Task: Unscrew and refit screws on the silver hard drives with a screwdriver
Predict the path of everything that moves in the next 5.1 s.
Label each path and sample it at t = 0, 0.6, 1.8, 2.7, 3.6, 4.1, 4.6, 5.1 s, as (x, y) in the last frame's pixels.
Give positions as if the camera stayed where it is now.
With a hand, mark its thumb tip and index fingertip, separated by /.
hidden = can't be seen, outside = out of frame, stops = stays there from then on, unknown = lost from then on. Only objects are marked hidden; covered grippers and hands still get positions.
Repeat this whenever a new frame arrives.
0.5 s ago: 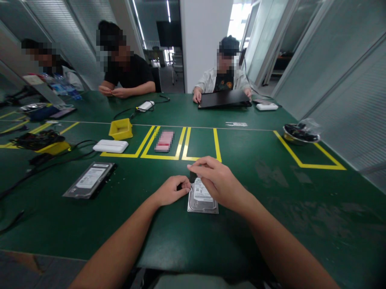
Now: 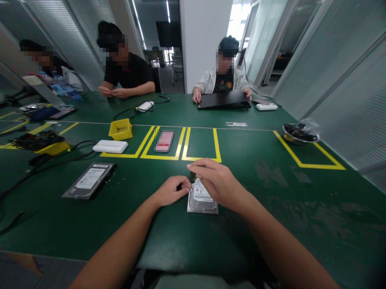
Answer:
black and yellow screwdriver: (192, 177) (193, 177) (191, 179) (192, 179) (190, 181) (198, 186) (188, 176) (188, 175)
right hand: (201, 176)/(186, 170) (200, 176)/(188, 171) (200, 179)/(186, 175) (197, 180)/(185, 169) (195, 179)/(187, 179) (201, 170)/(195, 175) (186, 178)/(181, 173) (188, 176)/(182, 166)

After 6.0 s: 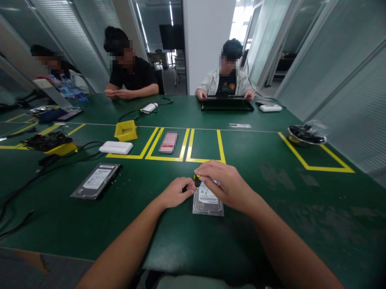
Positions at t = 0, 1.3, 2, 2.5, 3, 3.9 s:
black and yellow screwdriver: (197, 181) (204, 187) (205, 186) stops
right hand: (203, 180)/(195, 177) (207, 184)/(202, 182) (209, 183)/(203, 182) (212, 182)/(201, 180) stops

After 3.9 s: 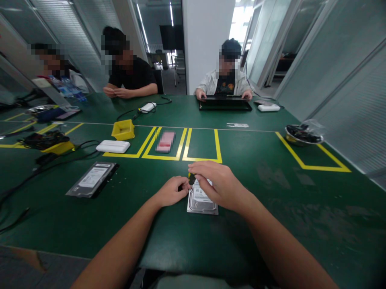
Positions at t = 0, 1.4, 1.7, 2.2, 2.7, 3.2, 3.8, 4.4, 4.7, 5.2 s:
right hand: (200, 178)/(188, 174) (197, 180)/(189, 178) (195, 180)/(190, 175) (195, 182)/(189, 180) (195, 182)/(189, 182) (198, 182)/(187, 179) (195, 180)/(187, 175) (195, 180)/(188, 176) stops

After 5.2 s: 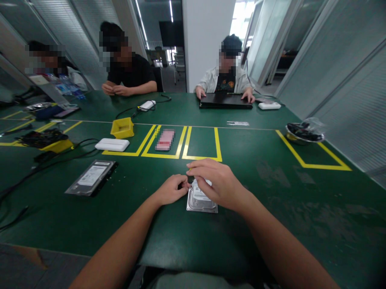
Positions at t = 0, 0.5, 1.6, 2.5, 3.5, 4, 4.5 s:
black and yellow screwdriver: (191, 179) (190, 178) (189, 180) (190, 178) (194, 177) (202, 180) (248, 182)
right hand: (198, 179)/(188, 177) (197, 176)/(187, 175) (194, 179)/(187, 177) (193, 180)/(185, 172) (197, 179)/(190, 172) (210, 186)/(205, 179) (252, 186)/(255, 182)

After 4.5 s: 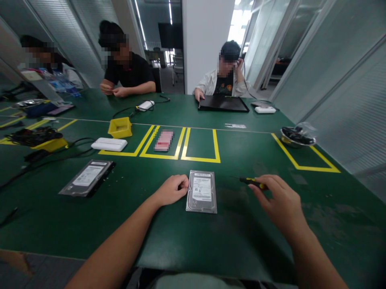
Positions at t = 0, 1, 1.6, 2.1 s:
black and yellow screwdriver: (249, 181) (239, 182) (235, 179) (237, 177)
right hand: (253, 185)/(256, 182) (246, 191)/(245, 182) (241, 187)/(239, 180) (245, 185)/(242, 179)

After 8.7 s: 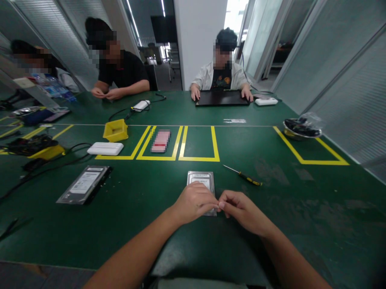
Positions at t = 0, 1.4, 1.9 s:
left hand: (219, 206)/(219, 207) (210, 196)/(213, 196) (214, 197)/(214, 198)
right hand: (218, 203)/(222, 210) (218, 206)/(213, 207) (220, 213)/(215, 213)

